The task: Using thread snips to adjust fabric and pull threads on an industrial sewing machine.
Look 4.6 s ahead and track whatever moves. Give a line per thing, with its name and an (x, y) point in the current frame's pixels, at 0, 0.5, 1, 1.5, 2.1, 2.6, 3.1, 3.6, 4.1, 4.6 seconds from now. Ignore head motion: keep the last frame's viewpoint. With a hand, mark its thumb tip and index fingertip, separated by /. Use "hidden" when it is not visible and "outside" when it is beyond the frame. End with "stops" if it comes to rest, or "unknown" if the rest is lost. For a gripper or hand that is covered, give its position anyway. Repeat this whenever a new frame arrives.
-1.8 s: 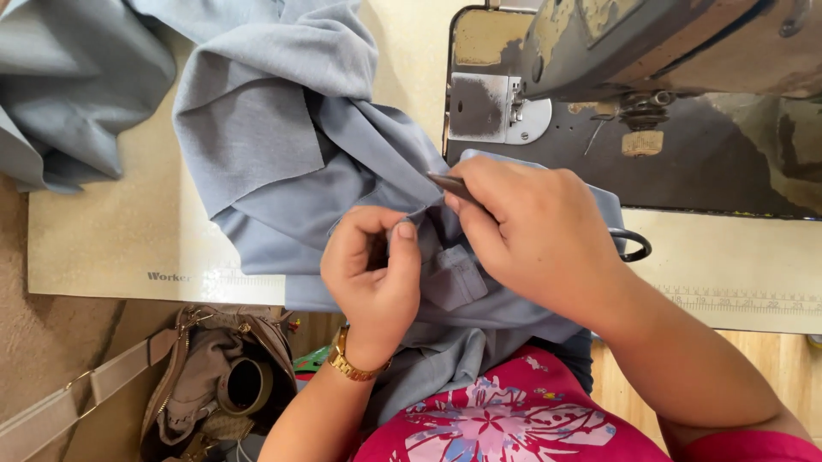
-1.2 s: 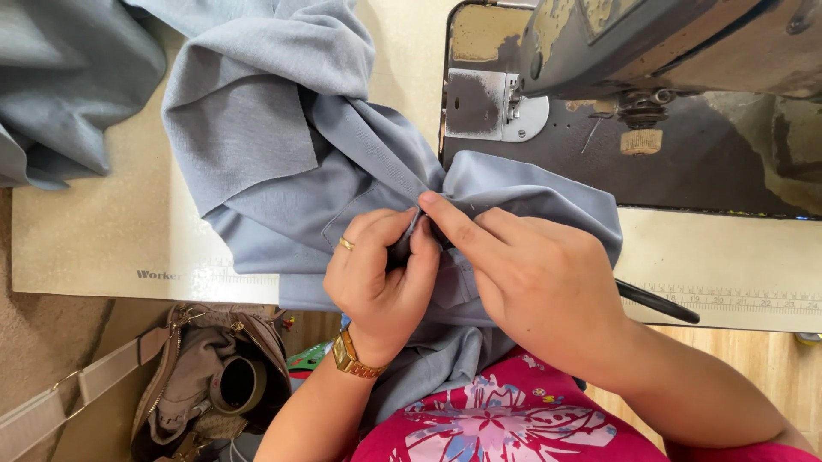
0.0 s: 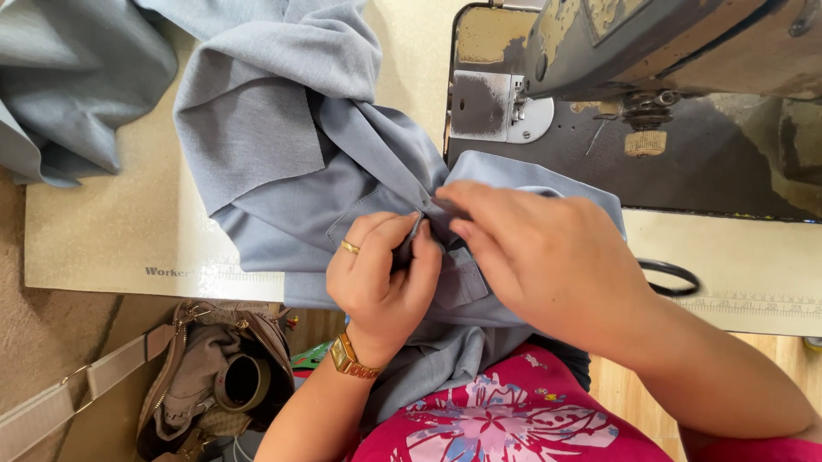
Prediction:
blue-grey fabric garment: (337, 167) (334, 175) (338, 176) (337, 176) (338, 182) (338, 198) stops
black-handled scissors: (565, 246) (511, 228) (558, 273) (575, 266) (522, 217) (548, 248) (564, 272) (587, 272) (515, 225) (480, 217)
left hand: (418, 224)/(415, 224) (424, 222)/(409, 217) (418, 222)/(413, 231) (425, 228)/(417, 228) (414, 230)/(409, 247) (412, 225)/(413, 231) (426, 233)/(420, 234) (425, 235)/(425, 243) (422, 232)/(408, 256) (439, 254)/(434, 261)
right hand: (461, 226)/(449, 197) (437, 214)/(438, 217) (478, 248)/(426, 203) (470, 234)/(425, 200) (436, 217)/(448, 212) (497, 243)/(434, 189) (477, 245)/(430, 207) (489, 236)/(437, 207) (445, 216)/(446, 219) (421, 201)/(445, 221)

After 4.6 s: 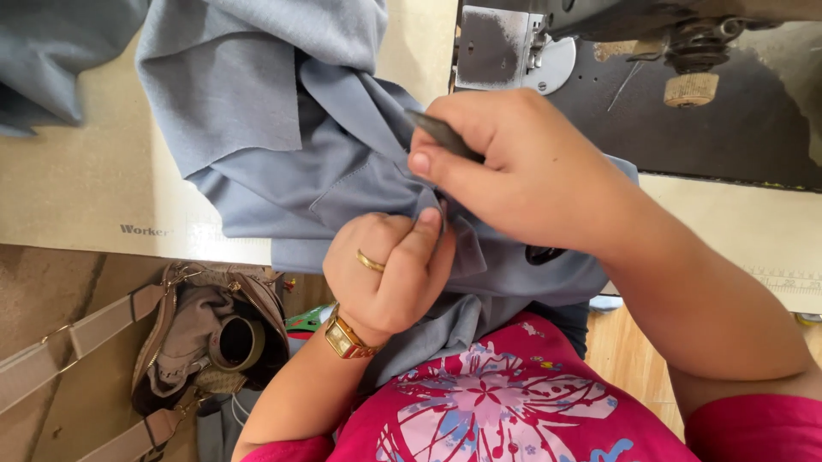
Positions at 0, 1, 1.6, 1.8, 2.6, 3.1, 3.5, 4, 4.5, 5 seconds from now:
blue-grey fabric garment: (324, 148) (344, 130) (359, 136) (359, 136) (364, 135) (367, 133) (363, 133) (385, 131) (390, 126) (393, 128)
black-handled scissors: (485, 173) (566, 190) (582, 249) (588, 248) (560, 235) (560, 249) (537, 261) (561, 248) (569, 250) (556, 260)
left hand: (437, 216)/(432, 223) (453, 210)/(447, 168) (463, 216)/(439, 232) (456, 219)/(448, 228) (473, 220)/(448, 235) (472, 219)/(452, 239) (476, 230)/(460, 243) (488, 218)/(468, 217) (488, 223)/(475, 224) (492, 224)/(479, 223)
right hand: (418, 154)/(446, 177) (486, 188)/(489, 181) (523, 234)/(474, 183) (533, 235)/(477, 185) (529, 226)/(500, 168) (517, 238)/(488, 183) (521, 238)/(492, 188) (532, 243)/(507, 189) (536, 245)/(511, 187) (540, 244)/(515, 189)

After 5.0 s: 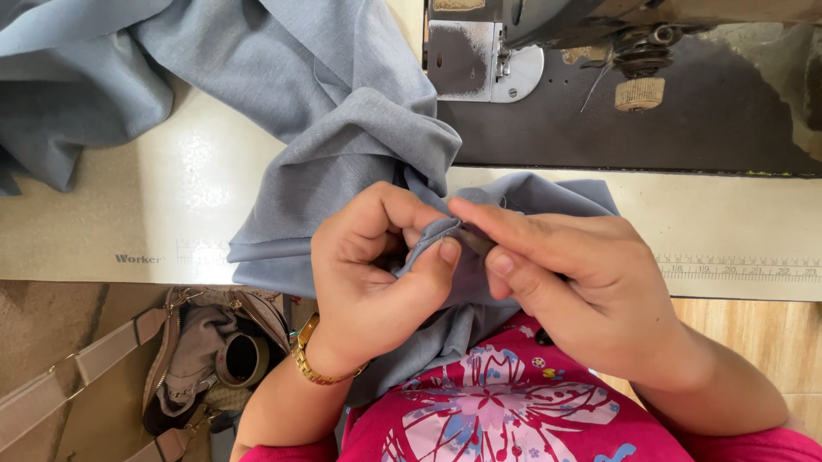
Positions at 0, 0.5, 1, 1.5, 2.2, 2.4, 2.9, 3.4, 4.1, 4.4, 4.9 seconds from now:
blue-grey fabric garment: (344, 154) (344, 152) (351, 154) (350, 154) (356, 155) (355, 157) (359, 157) (408, 190) (383, 171) (405, 197) (321, 121)
black-handled scissors: (514, 272) (524, 263) (534, 267) (535, 268) (540, 266) (537, 268) (547, 254) (640, 175) (651, 165) (630, 157) (696, 227)
left hand: (448, 240)/(437, 240) (458, 242)/(441, 248) (458, 240)/(448, 242) (459, 244)/(449, 246) (464, 238)/(448, 242) (464, 236)/(448, 240) (471, 222)/(463, 222) (371, 148)/(367, 85) (246, 44)/(186, 5) (423, 159)/(401, 149) (439, 143)/(440, 130)
right hand: (499, 257)/(470, 205) (497, 252)/(469, 201) (511, 257)/(480, 208) (508, 261)/(479, 210) (508, 253)/(479, 202) (507, 252)/(479, 202) (496, 240)/(473, 170) (577, 146)/(554, 126) (532, 131)/(575, 135) (546, 136)/(551, 100) (602, 176)/(572, 125)

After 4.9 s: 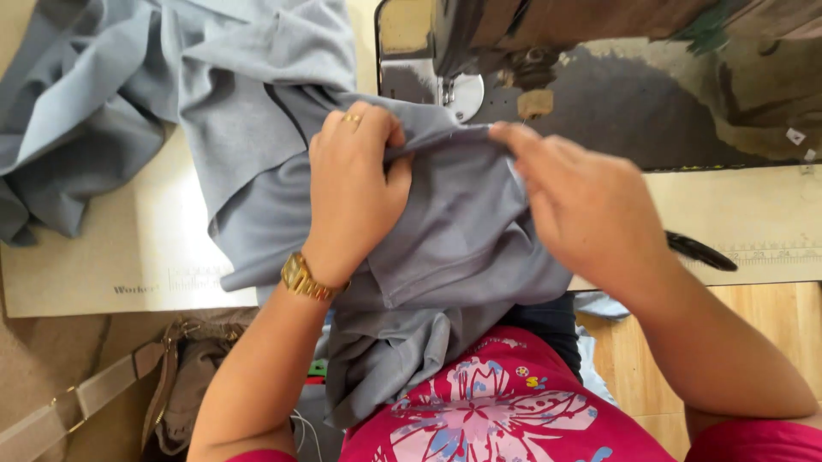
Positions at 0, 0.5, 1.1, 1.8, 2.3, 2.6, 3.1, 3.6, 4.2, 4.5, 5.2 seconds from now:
blue-grey fabric garment: (283, 148) (265, 141) (267, 138) (256, 151) (279, 142) (298, 139) (288, 145) (277, 150) (287, 150) (286, 150) (279, 152)
black-handled scissors: (610, 208) (523, 217) (520, 211) (511, 217) (527, 213) (561, 223) (553, 230) (532, 227) (514, 231) (503, 240) (527, 231)
left hand: (391, 160)/(389, 148) (395, 168)/(393, 172) (398, 167)/(391, 180) (391, 179)/(375, 194) (421, 182)/(406, 199) (441, 169)/(436, 172) (422, 184)/(415, 196) (414, 187)/(404, 200) (435, 183)/(416, 202) (435, 181)/(418, 197) (410, 176)/(410, 176)
right hand: (528, 174)/(496, 132) (443, 192)/(417, 154) (443, 194)/(415, 155) (437, 199)/(414, 161) (459, 196)/(440, 160) (485, 205)/(463, 164) (467, 210)/(442, 169) (456, 211)/(433, 171) (465, 205)/(443, 168) (468, 204)/(449, 161) (459, 209)/(438, 167)

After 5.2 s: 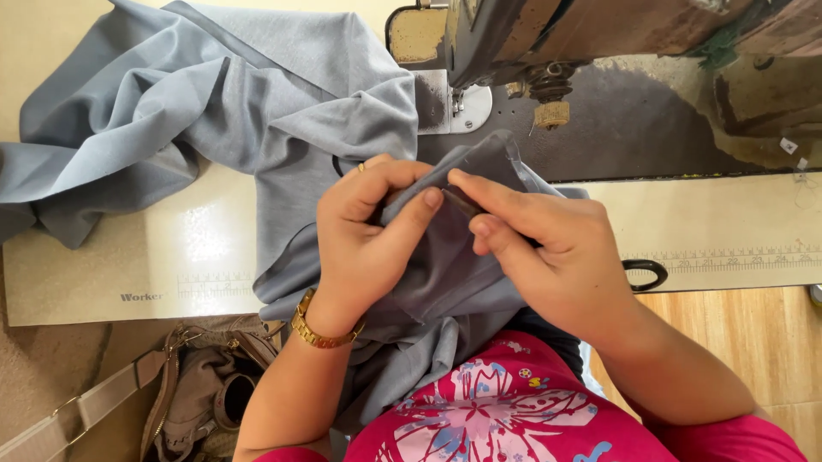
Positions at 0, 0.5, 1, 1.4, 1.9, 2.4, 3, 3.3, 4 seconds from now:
blue-grey fabric garment: (308, 164) (307, 163) (310, 165) (312, 163) (313, 164) (313, 162) (314, 168) (313, 172) (328, 168)
black-handled scissors: (550, 243) (555, 241) (535, 234) (551, 240) (556, 243) (555, 242) (521, 251) (546, 242) (579, 251)
left hand: (435, 189)/(435, 189) (440, 195)/(435, 206) (447, 198)/(438, 210) (443, 196)/(443, 197) (445, 200)/(442, 196) (445, 208)/(442, 209) (445, 217)/(441, 218) (453, 208)/(448, 220) (459, 217)/(456, 225)
right hand: (481, 221)/(462, 180) (479, 224)/(461, 183) (482, 218)/(463, 178) (487, 229)/(475, 185) (486, 225)/(469, 187) (485, 231)/(468, 191) (486, 234)/(467, 196) (491, 222)/(484, 189) (501, 243)/(487, 201)

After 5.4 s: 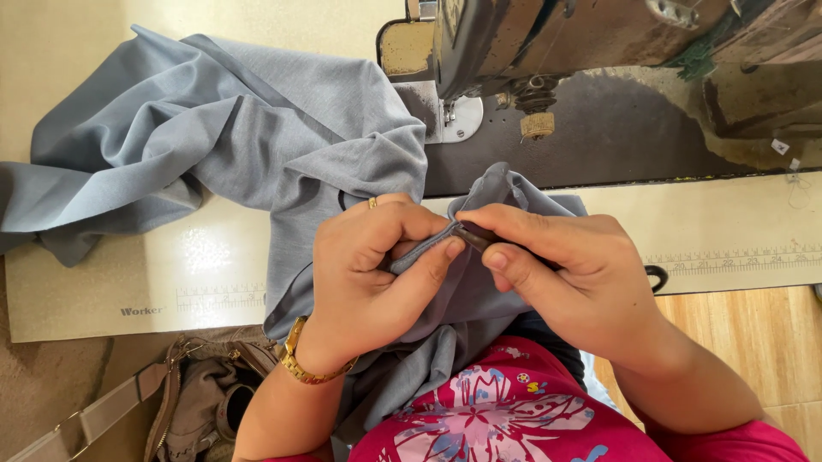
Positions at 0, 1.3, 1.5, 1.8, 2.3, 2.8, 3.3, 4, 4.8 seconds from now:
blue-grey fabric garment: (316, 186) (321, 189) (319, 188) (335, 192) (321, 173) (309, 184) stops
black-handled scissors: (555, 259) (585, 232) (584, 229) (528, 266) (580, 240) (564, 262) (561, 266) (542, 260) (555, 241)
left hand: (456, 240)/(449, 248) (455, 239)/(445, 250) (455, 236)/(447, 247) (442, 266)/(445, 254) (422, 206)/(426, 221) (430, 236)/(420, 251) (431, 242)/(422, 251) (434, 237)/(419, 254) (445, 241)/(431, 254)
right hand: (493, 250)/(473, 215) (489, 240)/(469, 220) (515, 238)/(494, 246) (478, 315)/(458, 306) (514, 238)/(469, 185) (485, 256)/(445, 211) (487, 263)/(451, 220) (479, 252)/(454, 214) (478, 252)/(468, 206)

